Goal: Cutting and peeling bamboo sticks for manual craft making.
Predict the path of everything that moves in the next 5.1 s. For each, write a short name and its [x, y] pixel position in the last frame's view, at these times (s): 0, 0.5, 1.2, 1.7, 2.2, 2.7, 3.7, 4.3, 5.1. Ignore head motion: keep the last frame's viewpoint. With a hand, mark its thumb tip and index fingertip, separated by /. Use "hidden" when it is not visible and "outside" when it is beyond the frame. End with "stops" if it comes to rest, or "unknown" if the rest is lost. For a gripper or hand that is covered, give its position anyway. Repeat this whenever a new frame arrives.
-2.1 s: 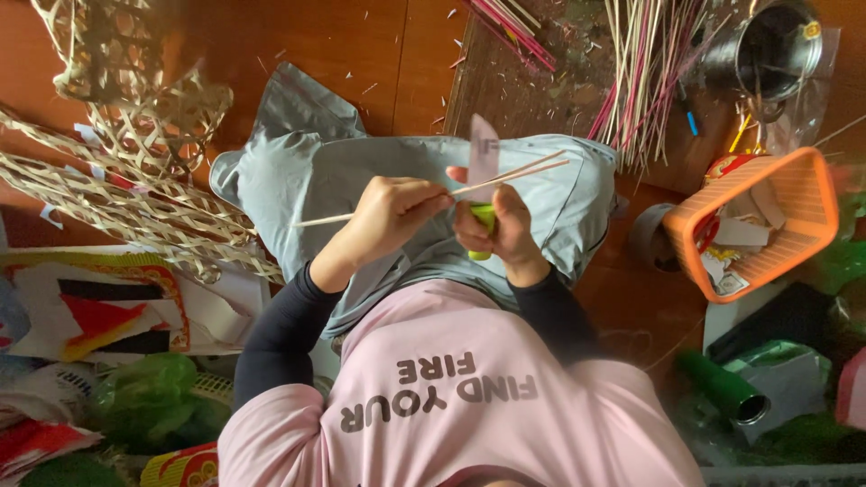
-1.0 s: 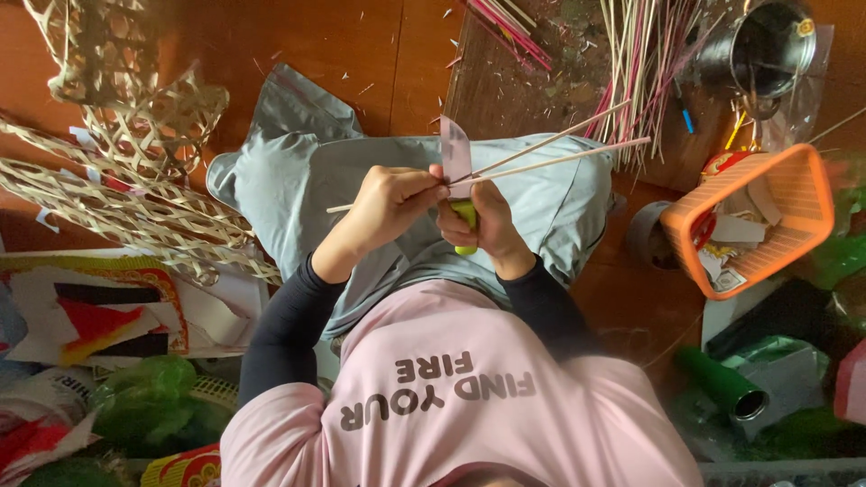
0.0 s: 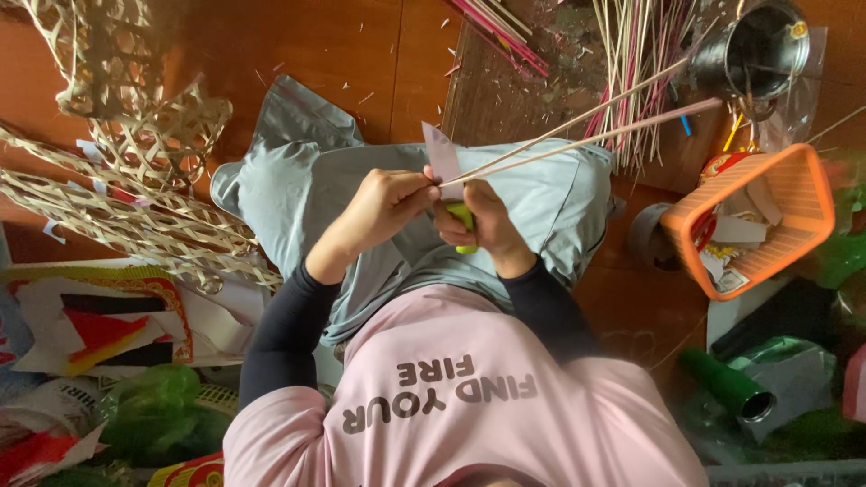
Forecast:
knife with lime-green handle: [451, 191] [453, 186] [451, 161] [447, 151] [442, 157] [492, 167] [506, 68] [454, 166] [429, 147]
pale bamboo stick with faint pink side: [555, 143] [581, 127] [447, 35] [325, 103] [352, 52] [419, 34] hidden hidden hidden
pink-dyed bamboo stick: hidden hidden hidden hidden hidden hidden outside [443, 27] [410, 113]
left hand: [436, 190]/[431, 189] [441, 184]/[434, 186] [423, 120]/[409, 90] [367, 116]/[373, 118] [399, 96]/[384, 82] [366, 70]/[333, 9] [329, 117]/[328, 110] [336, 63]/[337, 44] [408, 131]/[408, 109]
right hand: [476, 183]/[428, 174] [483, 173]/[428, 169] [445, 127]/[426, 118] [431, 126]/[425, 130] [443, 176]/[449, 183] [497, 177]/[498, 189] [512, 73]/[514, 75] [437, 166]/[440, 146] [441, 145]/[417, 120]

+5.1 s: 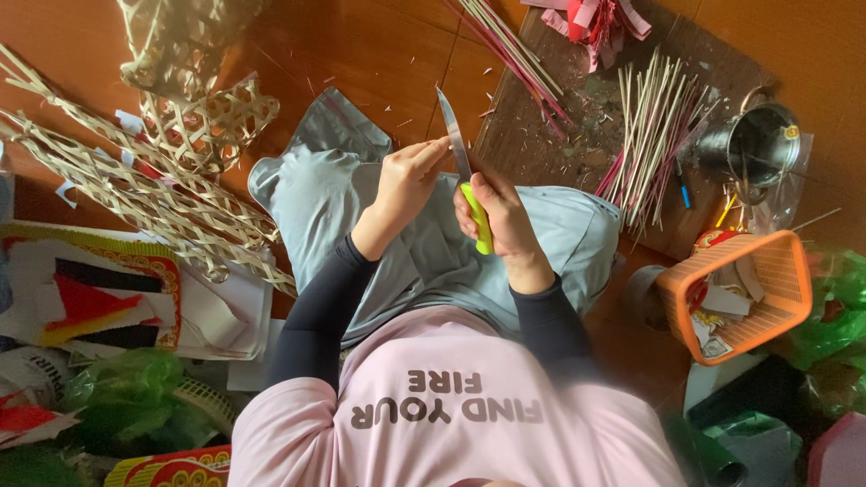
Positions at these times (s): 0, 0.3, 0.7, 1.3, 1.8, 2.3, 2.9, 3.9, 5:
knife with lime-green handle: [464, 176] [461, 176] [462, 178] [465, 172] [454, 163] [447, 164] [475, 194] [610, 139] [535, 127]
pink-dyed bamboo stick: [451, 143] [449, 145] [451, 149] [454, 158] [449, 147] [446, 131] [311, 103] hidden hidden
left hand: [446, 159]/[451, 140] [443, 161]/[451, 139] [441, 168]/[449, 148] [451, 161]/[457, 167] [443, 150]/[453, 152] [447, 145]/[450, 121] [325, 105]/[327, 102] [400, 147]/[404, 141] [410, 149]/[406, 146]
right hand: [477, 176]/[456, 151] [471, 179]/[456, 147] [471, 180]/[456, 154] [477, 173]/[462, 143] [464, 161]/[448, 168] [451, 154]/[442, 164] [467, 180]/[463, 169] [609, 147]/[612, 150] [543, 135]/[548, 114]

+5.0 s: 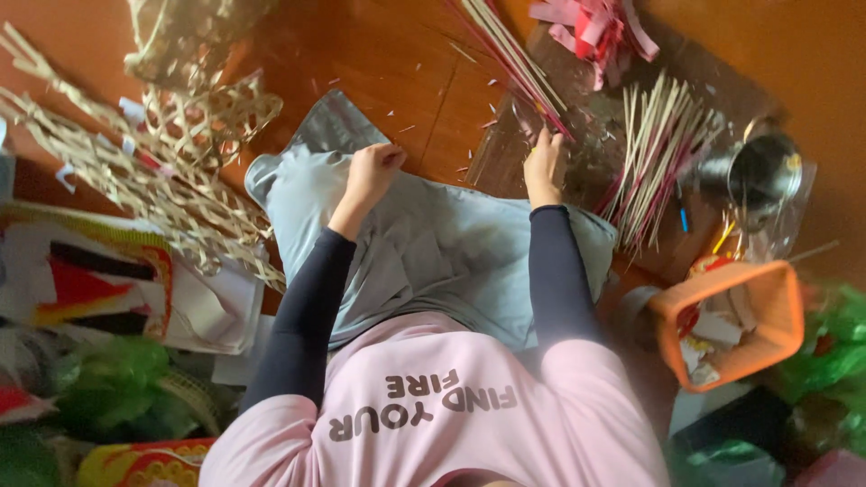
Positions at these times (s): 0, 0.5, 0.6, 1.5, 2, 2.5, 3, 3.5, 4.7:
knife with lime-green handle: [530, 139] [517, 123] [512, 117] [437, 191] [465, 201] [471, 197] [450, 201] [468, 215] [464, 199]
bright pink and cream bamboo stick: hidden hidden hidden [391, 155] [427, 149] [432, 142] [447, 155] [448, 161] [448, 165]
left hand: [403, 154]/[399, 150] [394, 160]/[394, 156] [394, 161]/[395, 156] [380, 130]/[381, 121] [425, 160]/[426, 144] [429, 157]/[429, 137] [442, 173]/[444, 153] [444, 180]/[448, 170] [447, 176]/[447, 161]
right hand: [538, 147]/[544, 127] [525, 131]/[524, 119] [520, 131]/[519, 117] [429, 208]/[430, 206] [477, 195]/[447, 220] [491, 198]/[469, 233] [462, 202]/[459, 151] [459, 201]/[449, 161] [476, 197]/[455, 168]

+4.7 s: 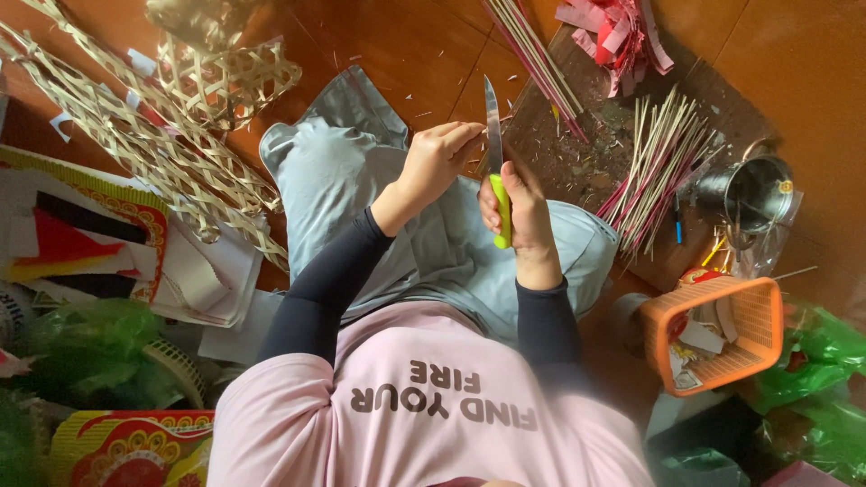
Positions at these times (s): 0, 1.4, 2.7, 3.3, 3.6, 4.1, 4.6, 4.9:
knife with lime-green handle: [497, 165] [501, 157] [463, 170] [447, 167] [459, 178] [543, 177] [544, 193] [541, 200]
bright pink and cream bamboo stick: [483, 131] [492, 136] [451, 133] [441, 134] [450, 129] [541, 158] [540, 176] [542, 187]
left hand: [481, 142]/[482, 127] [487, 146]/[490, 134] [437, 137]/[438, 146] [429, 136]/[434, 142] [440, 130]/[445, 142] [522, 153]/[517, 156] [531, 178]/[520, 176] [529, 189]/[516, 183]
right hand: [511, 163]/[490, 135] [513, 154]/[497, 138] [466, 157]/[459, 140] [455, 157]/[439, 146] [469, 155]/[453, 150] [556, 184]/[528, 175] [564, 200]/[529, 163] [565, 205]/[525, 170]

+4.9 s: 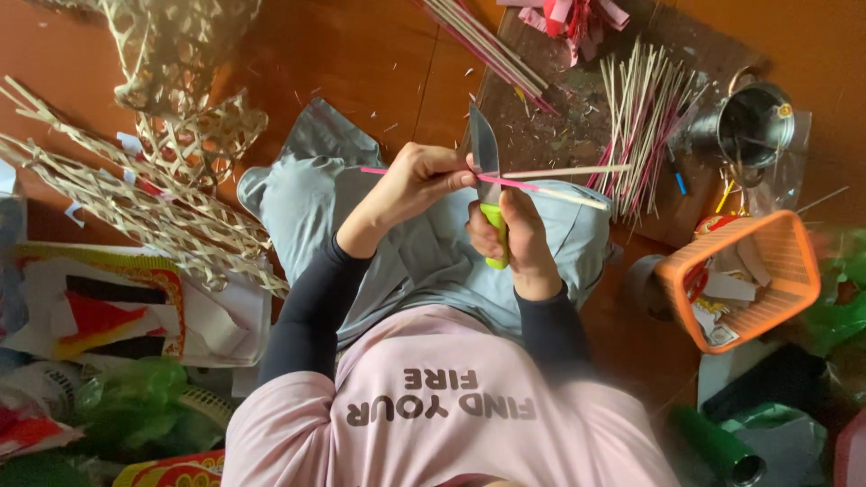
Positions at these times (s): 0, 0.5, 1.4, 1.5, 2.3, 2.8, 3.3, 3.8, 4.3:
knife with lime-green handle: [489, 189] [489, 190] [478, 178] [471, 184] [470, 179] [444, 192] [439, 250] [519, 130] [520, 135]
bright pink and cream bamboo stick: [487, 177] [497, 175] [532, 145] [546, 143] [578, 125] [438, 94] [407, 107] [464, 164] [468, 162]
left hand: [474, 182]/[465, 178] [461, 178]/[458, 183] [454, 176]/[457, 183] [453, 174]/[451, 186] [444, 178]/[445, 190] [436, 143]/[432, 120] [411, 106]/[410, 104] [458, 187]/[448, 196] [458, 189]/[468, 162]
right hand: [510, 190]/[469, 165] [514, 186]/[468, 159] [501, 173]/[457, 152] [490, 178]/[448, 157] [489, 175]/[445, 156] [444, 167]/[440, 191] [428, 215]/[413, 219] [489, 130]/[487, 131] [489, 133]/[494, 134]

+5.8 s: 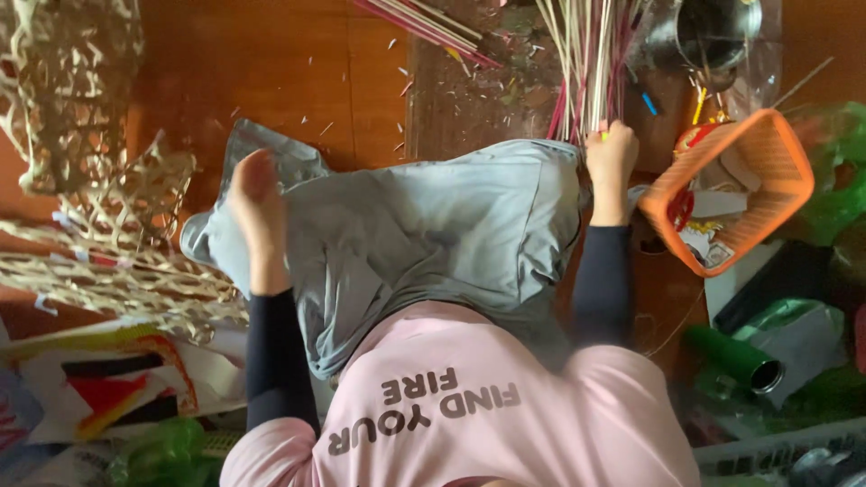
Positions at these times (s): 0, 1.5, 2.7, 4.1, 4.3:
knife with lime-green handle: [604, 130] [460, 166] [386, 182] [402, 185] [398, 188]
pink bamboo stick with pale tip: hidden [438, 176] [359, 145] [347, 186] [353, 184]
left hand: [270, 169]/[268, 152] [291, 97]/[286, 83] [364, 162]/[357, 140] [385, 170]/[390, 174] [378, 170]/[386, 169]
right hand: [594, 128]/[603, 132] [442, 183]/[439, 181] [394, 181]/[364, 150] [418, 179]/[382, 178] [413, 183]/[382, 180]

